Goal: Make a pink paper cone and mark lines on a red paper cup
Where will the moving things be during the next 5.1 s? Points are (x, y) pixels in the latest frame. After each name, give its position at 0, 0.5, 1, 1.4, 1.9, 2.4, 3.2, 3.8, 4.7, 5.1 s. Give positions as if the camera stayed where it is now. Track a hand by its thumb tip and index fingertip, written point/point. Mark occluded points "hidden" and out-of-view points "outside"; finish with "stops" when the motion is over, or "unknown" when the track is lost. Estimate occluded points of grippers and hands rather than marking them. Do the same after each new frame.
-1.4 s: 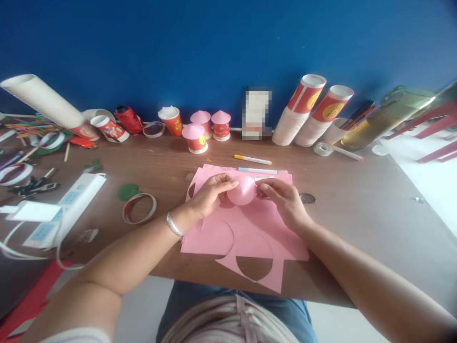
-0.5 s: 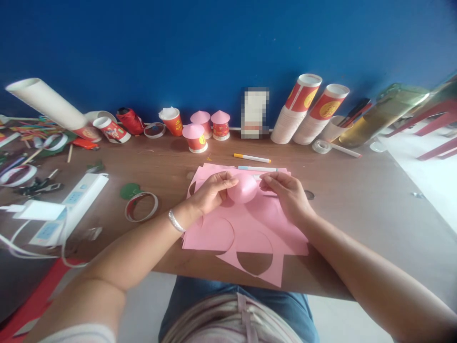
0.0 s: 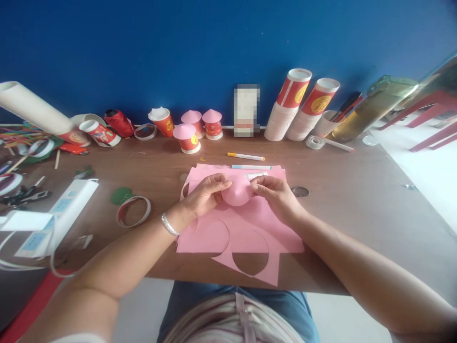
pink paper cone: (237, 190) (236, 189) (229, 176) (228, 174) (225, 171) stops
black-handled scissors: (294, 191) (294, 191) (294, 191) (294, 191) (289, 197) (281, 167) (243, 164) (243, 167) (245, 169) (248, 170)
left hand: (232, 182)/(223, 186) (230, 181)/(225, 184) (221, 168)/(221, 168) (219, 165)/(222, 166) (215, 164)/(213, 164) (217, 164)/(217, 164) (215, 164)/(220, 159) stops
right hand: (250, 184)/(251, 190) (261, 175)/(247, 188) (282, 180)/(275, 181) (297, 206)/(293, 198) (309, 206)/(295, 203) (282, 184)/(277, 172) (250, 179)/(243, 173) (248, 180)/(244, 178) stops

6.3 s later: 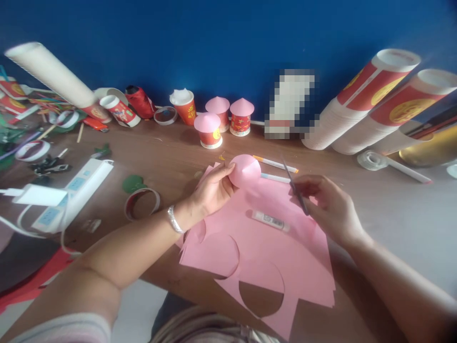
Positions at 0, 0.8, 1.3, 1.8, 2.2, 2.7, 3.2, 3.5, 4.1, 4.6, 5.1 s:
pink paper cone: (245, 171) (254, 172) (261, 186) (226, 169) (222, 178) (223, 177) (222, 175) (221, 169) (192, 156) (187, 170) (187, 170)
black-handled scissors: (294, 187) (274, 238) stops
left hand: (235, 163)/(231, 167) (243, 174)/(242, 173) (250, 186)/(248, 173) (221, 167)/(219, 155) (220, 172)/(219, 163) (220, 200)/(224, 163) (219, 188)/(225, 154) (218, 170)/(219, 153) (191, 152)/(189, 146) (177, 168)/(176, 158) (244, 261)/(253, 219)
right hand: (290, 198)/(288, 189) (286, 198)/(281, 187) (272, 190)/(273, 171) (269, 192)/(264, 184) (264, 198)/(257, 193) (259, 200)/(258, 195) (259, 200)/(258, 198) (259, 199)/(257, 197) (257, 200)/(257, 196) (256, 201)/(258, 196) (261, 211)/(258, 196)

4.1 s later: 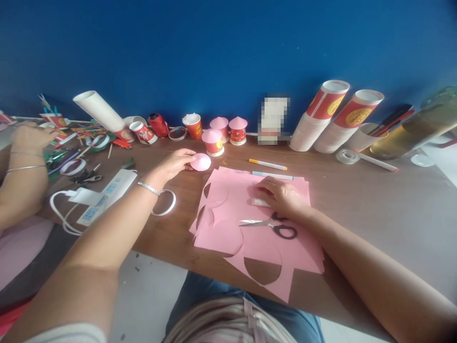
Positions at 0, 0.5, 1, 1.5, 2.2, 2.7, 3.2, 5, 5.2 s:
pink paper cone: (201, 162) (197, 173) stops
black-handled scissors: (271, 223) (271, 223) (271, 223) (270, 222) (284, 199) (285, 193) (289, 196) stops
white glue stick: (261, 202) (261, 202) (264, 197) (259, 179) stops
red paper cup with gold emblem: (328, 100) (328, 100) (328, 100) (328, 100) (328, 100) (328, 100) (328, 100) (322, 100) (365, 47)
left hand: (200, 158)/(198, 154) (189, 171)/(188, 164) (246, 239)/(252, 205) (219, 225)/(222, 226) (234, 228)/(231, 228) (237, 199)/(236, 198) (252, 187)/(249, 192) (319, 119)/(312, 106) (313, 129)/(307, 111)
right hand: (255, 192)/(255, 191) (254, 192)/(256, 190) (258, 200)/(256, 189) (268, 224)/(261, 204) (290, 199)/(288, 205) (287, 192)/(284, 195) (294, 177)/(297, 187) (320, 90)/(324, 78) (363, 38)/outside

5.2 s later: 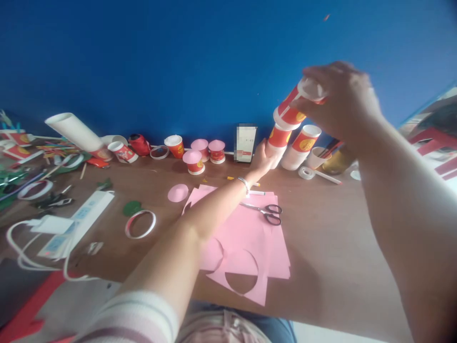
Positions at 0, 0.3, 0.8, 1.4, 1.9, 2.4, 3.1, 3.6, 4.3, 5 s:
white glue stick: (233, 198) (233, 198) (233, 198) (233, 198) (233, 198) (233, 198) (233, 198) (233, 198) (235, 199) (235, 184)
red paper cup with gold emblem: (298, 105) (251, 198) (233, 221) (226, 219) stops
white marker with teal end: (255, 191) (255, 191) (255, 191) (255, 191) (251, 190) (238, 203) (260, 189) (258, 192) (250, 190) (252, 190)
light blue marker cap: (235, 190) (235, 190) (235, 190) (235, 190) (235, 190) (220, 200) (219, 201) (220, 201) (224, 197) (221, 192)
left hand: (277, 153)/(272, 138) (235, 175)/(237, 171) (219, 203)/(220, 198) (232, 235)/(232, 210) (228, 241)/(235, 208) (221, 205)/(222, 195) (219, 201)/(219, 200) (216, 202)/(220, 201) (218, 199)/(223, 198) (215, 195)/(220, 192)
right hand: (293, 102)/(302, 76) (253, 204)/(250, 178) (234, 231)/(231, 199) (250, 207)/(245, 206) (257, 191)/(256, 193) (241, 204)/(240, 205) (261, 188)/(263, 189) (257, 189)/(257, 190) (255, 190)/(248, 189) (254, 191)/(249, 191)

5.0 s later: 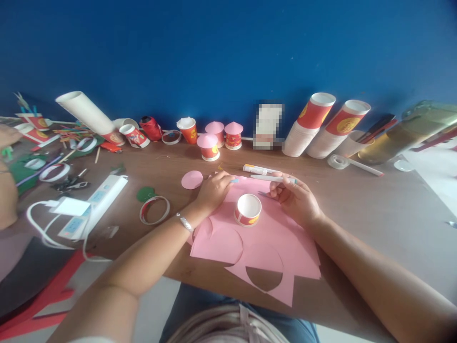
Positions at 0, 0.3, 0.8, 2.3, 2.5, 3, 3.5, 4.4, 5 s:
red paper cup with gold emblem: (248, 210) (248, 210) (248, 210) (244, 179) stops
white marker with teal end: (274, 178) (275, 178) (280, 176) (264, 252) (278, 240) (267, 232) (275, 223) (295, 198) (282, 202)
light blue marker cap: (236, 180) (235, 179) (249, 173) hidden hidden hidden hidden hidden hidden
left hand: (231, 183)/(236, 180) (230, 182)/(235, 181) (241, 177)/(248, 176) (240, 174)/(250, 175) (239, 175)/(250, 174) (240, 178)/(249, 173) (240, 179)/(251, 177) (238, 175)/(249, 176) (239, 174)/(251, 178)
right hand: (283, 178)/(274, 178) (284, 179)/(275, 178) (291, 175)/(279, 174) (262, 272)/(248, 263) (270, 255)/(255, 249) (269, 248)/(254, 239) unknown

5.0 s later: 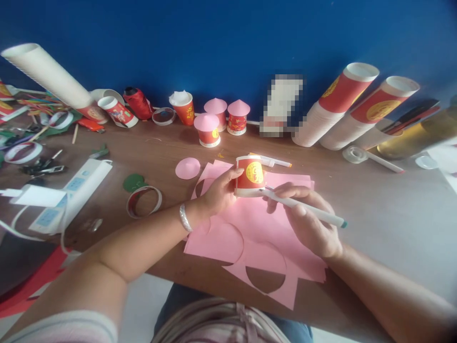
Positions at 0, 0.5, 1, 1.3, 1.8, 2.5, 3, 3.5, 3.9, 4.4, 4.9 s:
red paper cup with gold emblem: (250, 176) (250, 180) (250, 183) (249, 183) (248, 184) stops
white marker with teal end: (303, 208) (311, 225) (298, 235) (299, 229) (304, 229) (297, 230) (295, 229) stops
left hand: (245, 166)/(258, 171) (251, 176)/(261, 172) (253, 176)/(256, 177) (250, 173)/(262, 176) (250, 178)/(260, 174) (256, 183)/(261, 181) (259, 185)/(262, 183) (259, 186)/(261, 182) stops
right hand: (295, 208)/(277, 199) (284, 216)/(283, 213) (272, 228)/(269, 225) (273, 222)/(271, 220) (279, 215)/(277, 216) (274, 216)/(272, 219) (272, 213)/(269, 218) stops

